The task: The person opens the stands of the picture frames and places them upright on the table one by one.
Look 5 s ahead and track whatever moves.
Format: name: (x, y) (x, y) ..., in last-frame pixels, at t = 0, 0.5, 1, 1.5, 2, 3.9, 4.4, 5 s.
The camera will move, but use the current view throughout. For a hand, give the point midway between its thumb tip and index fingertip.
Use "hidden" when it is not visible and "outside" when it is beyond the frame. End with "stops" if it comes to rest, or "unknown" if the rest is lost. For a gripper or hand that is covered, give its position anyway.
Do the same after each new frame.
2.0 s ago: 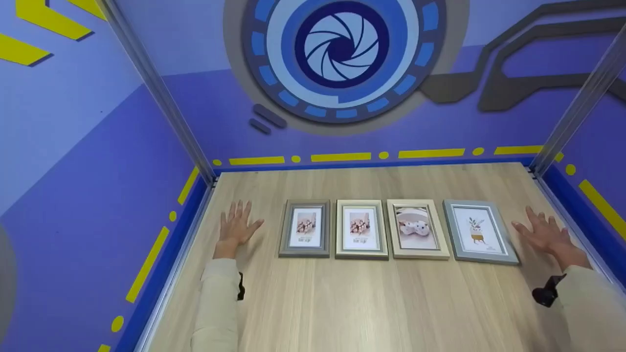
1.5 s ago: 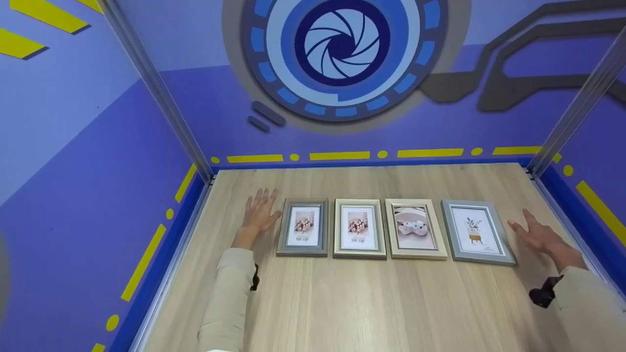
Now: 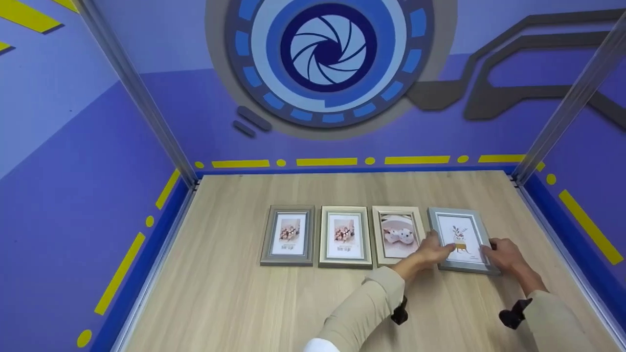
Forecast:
blue picture frame with plant print: (462, 240) (462, 239) (467, 243) (462, 221) (436, 205) stops
left hand: (446, 241) (453, 249) (457, 251) (442, 229) (417, 219) (421, 223) (412, 222) (401, 222)
right hand: (489, 246) (489, 248) (496, 248) (491, 231) (463, 216) unknown

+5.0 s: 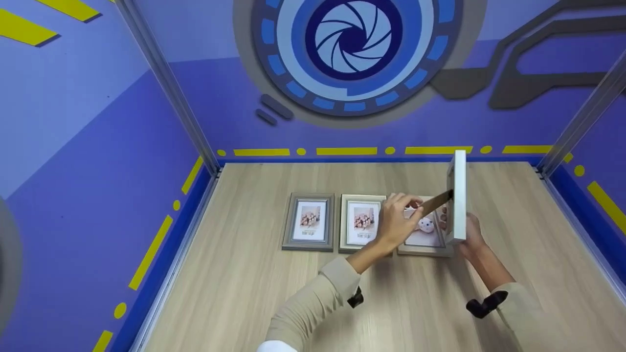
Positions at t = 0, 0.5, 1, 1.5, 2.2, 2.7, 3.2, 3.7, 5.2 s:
blue picture frame with plant print: (457, 197) (448, 198) (458, 201) (473, 201) (490, 198) (500, 198) (503, 204) stops
left hand: (424, 209) (431, 206) (433, 213) (445, 205) (463, 200) (473, 201) (477, 208) (473, 213) (413, 225)
right hand: (451, 208) (463, 204) (482, 203) (494, 209) (517, 206) (525, 213) (532, 217) (528, 224) (443, 231)

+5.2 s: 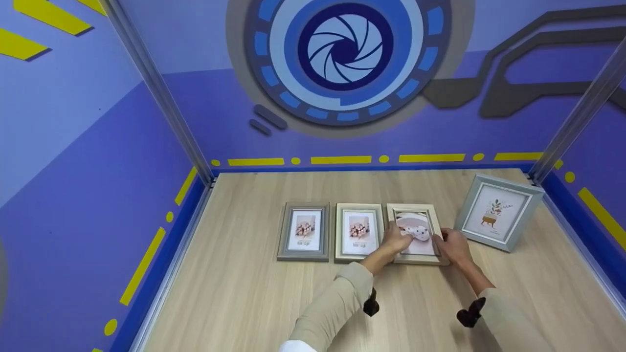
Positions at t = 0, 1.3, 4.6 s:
cream picture frame with plush toy photo: (416, 234) (422, 214) (440, 212)
left hand: (408, 233) (400, 217) (416, 224)
right hand: (438, 239) (447, 221) (437, 228)

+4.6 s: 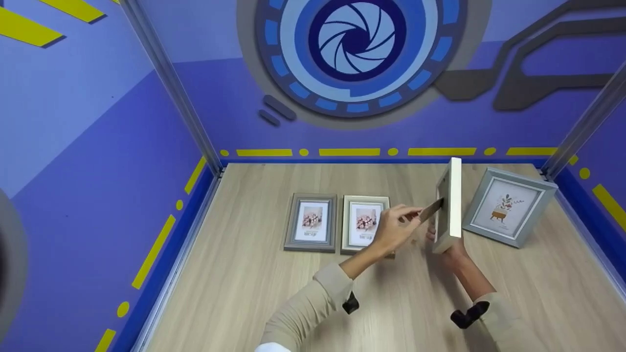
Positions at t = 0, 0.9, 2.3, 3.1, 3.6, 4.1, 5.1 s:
cream picture frame with plush toy photo: (449, 205) (440, 207) (429, 205) (436, 199) stops
left hand: (424, 217) (411, 212) (407, 213) (413, 199) (414, 200) (413, 206) (416, 209)
right hand: (445, 221) (439, 220) (460, 205) (463, 207) (465, 207) (464, 211) (464, 213)

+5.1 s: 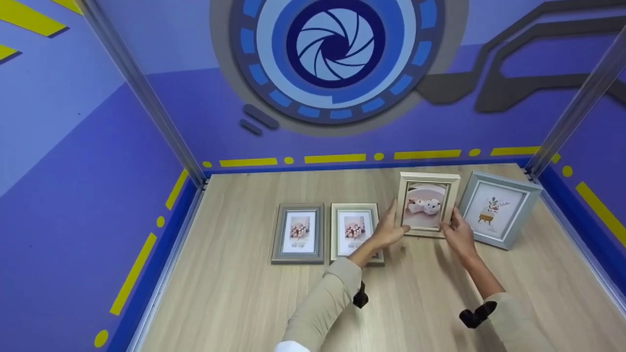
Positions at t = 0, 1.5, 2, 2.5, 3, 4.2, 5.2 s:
pale gold picture frame with flower print: (356, 233) (356, 234) (356, 234) (357, 234) (362, 228) (364, 210) (381, 214)
left hand: (404, 215) (348, 229) (344, 231) (347, 230) (341, 226) (346, 207) (380, 213)
right hand: (451, 217) (395, 242) (386, 244) (381, 244) (389, 234) (389, 224) (382, 232)

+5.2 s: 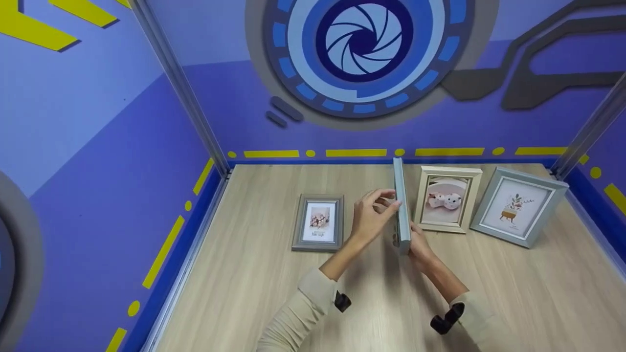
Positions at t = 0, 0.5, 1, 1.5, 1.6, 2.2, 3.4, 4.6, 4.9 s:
pale gold picture frame with flower print: (402, 205) (409, 204) (410, 205) (412, 204) (412, 204) (411, 204) (383, 199) stops
left hand: (402, 203) (408, 233) (404, 233) (388, 223) (387, 223) (385, 216) (358, 202) stops

